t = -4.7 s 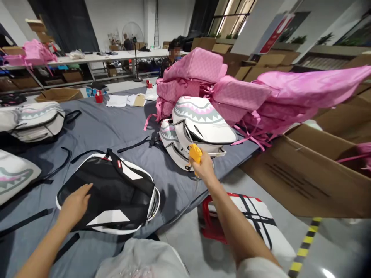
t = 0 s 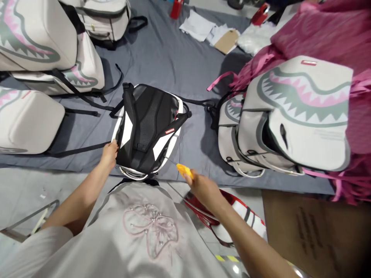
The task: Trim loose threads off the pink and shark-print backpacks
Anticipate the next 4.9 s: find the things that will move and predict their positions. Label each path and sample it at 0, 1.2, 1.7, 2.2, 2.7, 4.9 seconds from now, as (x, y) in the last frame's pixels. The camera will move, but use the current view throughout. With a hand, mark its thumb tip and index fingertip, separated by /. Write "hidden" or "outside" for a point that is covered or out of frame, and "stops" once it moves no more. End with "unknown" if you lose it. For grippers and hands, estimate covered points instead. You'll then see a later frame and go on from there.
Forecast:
orange air blow gun: (185, 171) (167, 169) (169, 174) (160, 204) (152, 194) (167, 180)
white shark-print backpack: (148, 130) (150, 125) (149, 129) (148, 127) (149, 127) (157, 136)
left hand: (117, 139)/(118, 137) (117, 132)/(134, 139) (114, 132)/(134, 138) (120, 132)/(136, 142) (142, 168)/(155, 154) (167, 120)/(158, 126)
right hand: (185, 174)/(189, 175) (164, 173)/(168, 175) (166, 175)/(170, 177) (157, 207)/(160, 209) (150, 198)/(152, 201) (164, 170)/(168, 171)

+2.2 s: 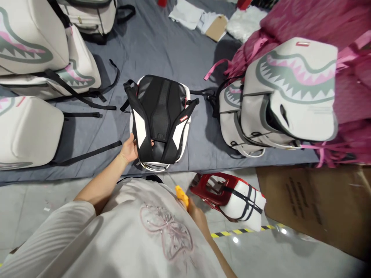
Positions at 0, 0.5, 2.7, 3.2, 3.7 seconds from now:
orange air blow gun: (182, 196) (172, 188) (184, 172) (203, 150) hidden
white shark-print backpack: (160, 122) (160, 123) (179, 129) (166, 126) (174, 122)
left hand: (132, 131)/(149, 139) (158, 164)/(169, 148) (189, 112)/(177, 119) (169, 111)/(160, 118) (184, 116)/(172, 121)
right hand: (180, 199)/(182, 200) (171, 192)/(173, 194) (181, 163)/(183, 164) (196, 145)/(202, 148) unknown

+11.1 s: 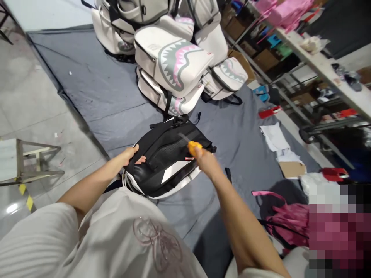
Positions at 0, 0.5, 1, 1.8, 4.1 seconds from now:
orange air blow gun: (194, 148) (186, 155) (207, 189) (228, 184) (169, 211)
white shark-print backpack: (166, 158) (166, 157) (165, 158) (171, 164) (176, 162)
left hand: (138, 145)/(144, 156) (148, 155)/(147, 150) (168, 195)/(174, 175) (166, 173)/(166, 176) (151, 151)/(157, 164)
right hand: (189, 152)/(186, 161) (185, 158)/(185, 168) (212, 181)/(213, 192) (223, 187)/(217, 193) (169, 210)/(166, 214)

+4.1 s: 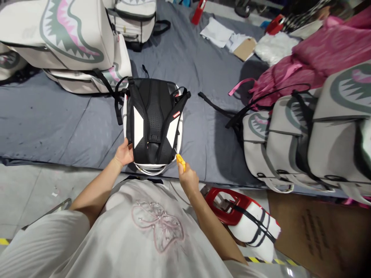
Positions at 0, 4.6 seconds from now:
orange air blow gun: (181, 162) (196, 170)
white shark-print backpack: (154, 125) (169, 134)
left hand: (128, 135)/(143, 140) (173, 115)/(165, 127)
right hand: (179, 162)/(181, 165) (190, 161)/(187, 171)

